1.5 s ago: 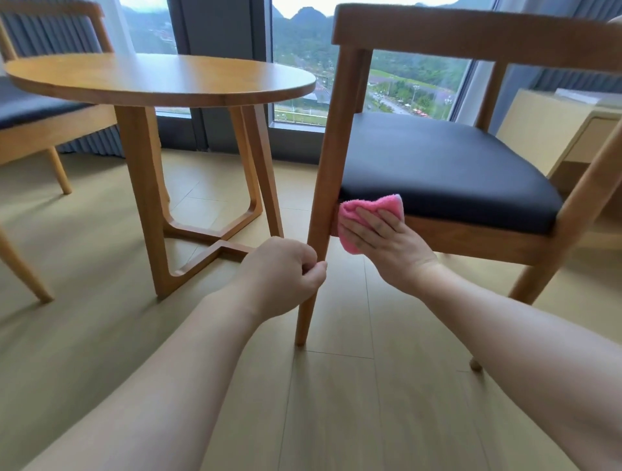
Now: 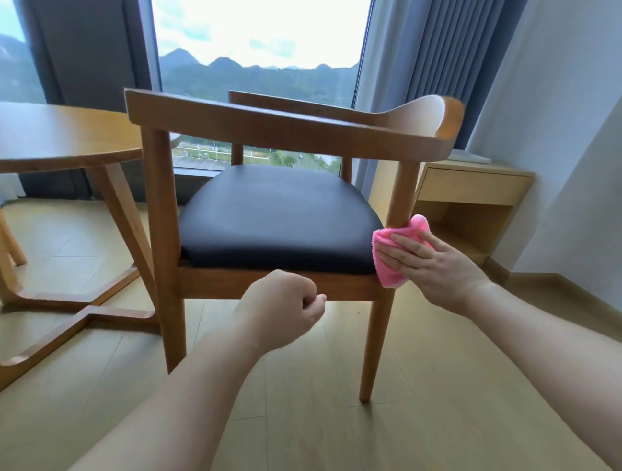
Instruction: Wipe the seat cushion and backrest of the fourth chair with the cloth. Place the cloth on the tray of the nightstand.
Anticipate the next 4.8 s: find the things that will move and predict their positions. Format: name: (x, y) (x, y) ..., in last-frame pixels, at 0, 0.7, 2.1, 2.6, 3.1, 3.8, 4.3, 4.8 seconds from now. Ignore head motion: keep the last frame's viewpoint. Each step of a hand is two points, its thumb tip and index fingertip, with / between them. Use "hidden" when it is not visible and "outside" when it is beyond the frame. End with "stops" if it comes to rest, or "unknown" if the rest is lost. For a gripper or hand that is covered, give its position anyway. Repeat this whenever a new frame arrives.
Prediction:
pink cloth: (398, 251) (368, 200) outside outside outside outside (456, 125) (442, 155)
left hand: (323, 293)/(293, 314) (341, 219)/(349, 213) outside outside outside outside (441, 121)/(435, 121) (427, 152)/(420, 152)
right hand: (415, 264)/(384, 247) (375, 214)/(366, 188) unknown

